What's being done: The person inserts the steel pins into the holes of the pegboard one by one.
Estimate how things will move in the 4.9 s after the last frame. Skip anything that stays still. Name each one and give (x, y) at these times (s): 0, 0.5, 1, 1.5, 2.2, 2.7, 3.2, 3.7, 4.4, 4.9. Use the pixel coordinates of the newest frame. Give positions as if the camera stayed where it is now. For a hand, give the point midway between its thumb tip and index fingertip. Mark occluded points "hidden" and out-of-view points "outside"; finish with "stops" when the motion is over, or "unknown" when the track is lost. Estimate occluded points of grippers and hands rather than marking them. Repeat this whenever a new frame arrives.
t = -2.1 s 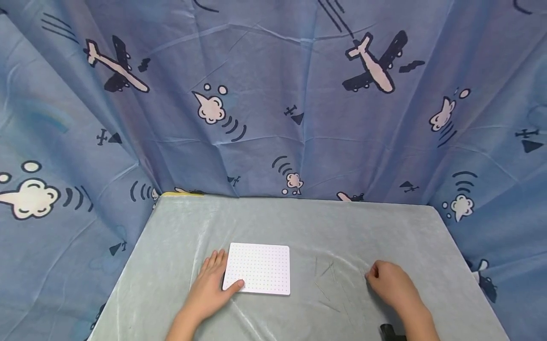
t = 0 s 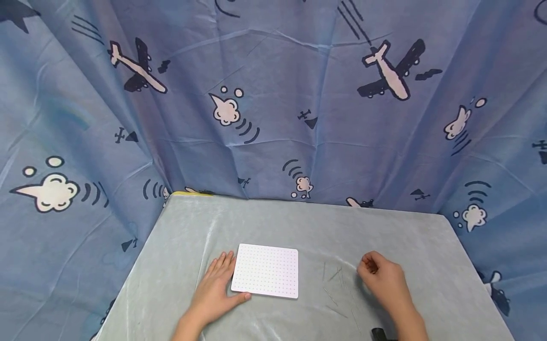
thin steel pin: (361, 263) (333, 247) (303, 245) (280, 253) (271, 262) stops
right hand: (371, 264) (341, 249) (313, 246) (289, 253) (282, 261) (282, 262) (280, 264) (281, 264) (293, 264) (329, 262)

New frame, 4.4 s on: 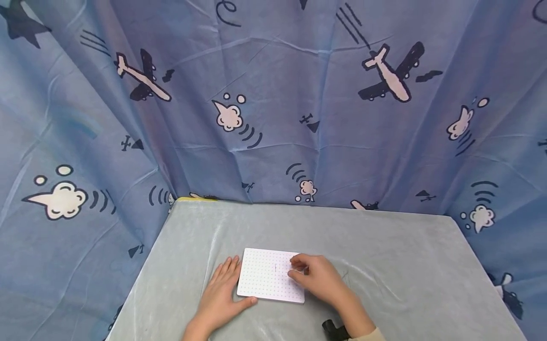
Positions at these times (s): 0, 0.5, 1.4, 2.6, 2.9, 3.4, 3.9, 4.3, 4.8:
thin steel pin: hidden hidden hidden (375, 283) (375, 284) (371, 280) (352, 274) (330, 264) (301, 265)
right hand: (298, 268) (334, 265) (380, 282) (387, 287) (388, 287) (382, 283) (362, 274) (339, 264) (311, 262)

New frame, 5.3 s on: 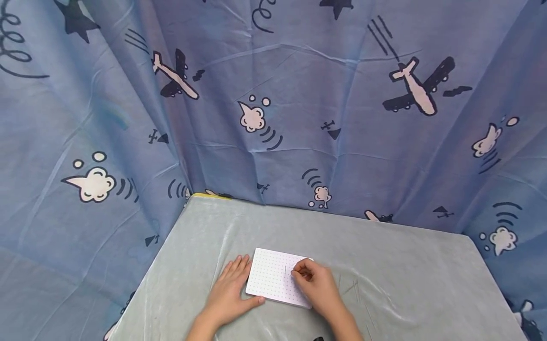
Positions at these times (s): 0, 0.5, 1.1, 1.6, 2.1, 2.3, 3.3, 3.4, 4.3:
right hand: (303, 273) (300, 273) (300, 276) (300, 276) (304, 275) (313, 276) (367, 290) (370, 293) (379, 315)

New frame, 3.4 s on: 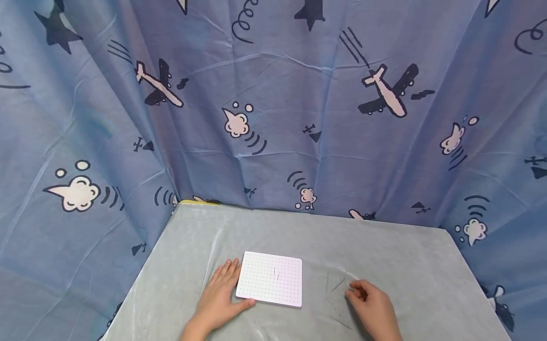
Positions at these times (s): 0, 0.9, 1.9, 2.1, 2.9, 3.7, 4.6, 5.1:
thin steel pin: hidden (353, 309) (355, 305) (355, 303) (339, 279) (295, 275) (282, 278) (281, 278)
right hand: (355, 288) (365, 309) (366, 306) (367, 303) (347, 278) (306, 272) (292, 277) (290, 277)

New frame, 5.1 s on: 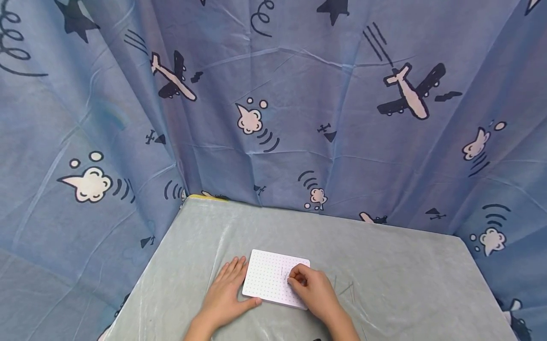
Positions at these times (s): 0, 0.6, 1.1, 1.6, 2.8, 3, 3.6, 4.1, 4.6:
thin steel pin: hidden hidden hidden hidden (353, 290) (353, 290) (354, 291) (350, 289) (329, 282)
right hand: (299, 280) (299, 280) (302, 280) (327, 275) (363, 291) (364, 291) (369, 295) (363, 289) (341, 281)

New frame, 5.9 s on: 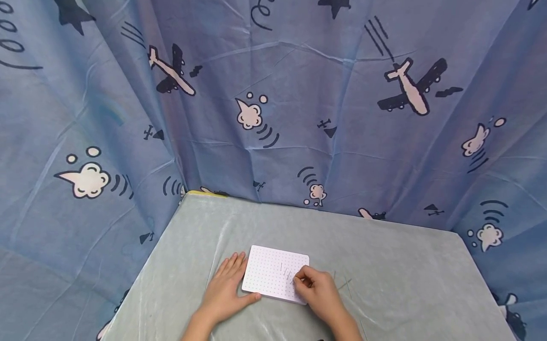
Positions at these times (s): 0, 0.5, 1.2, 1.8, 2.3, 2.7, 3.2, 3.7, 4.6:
thin steel pin: (345, 283) (345, 283) (345, 283) hidden hidden hidden (348, 284) (349, 283) (330, 277)
right hand: (305, 282) (303, 283) (304, 284) (323, 277) (347, 279) (356, 284) (360, 289) (363, 288) (338, 276)

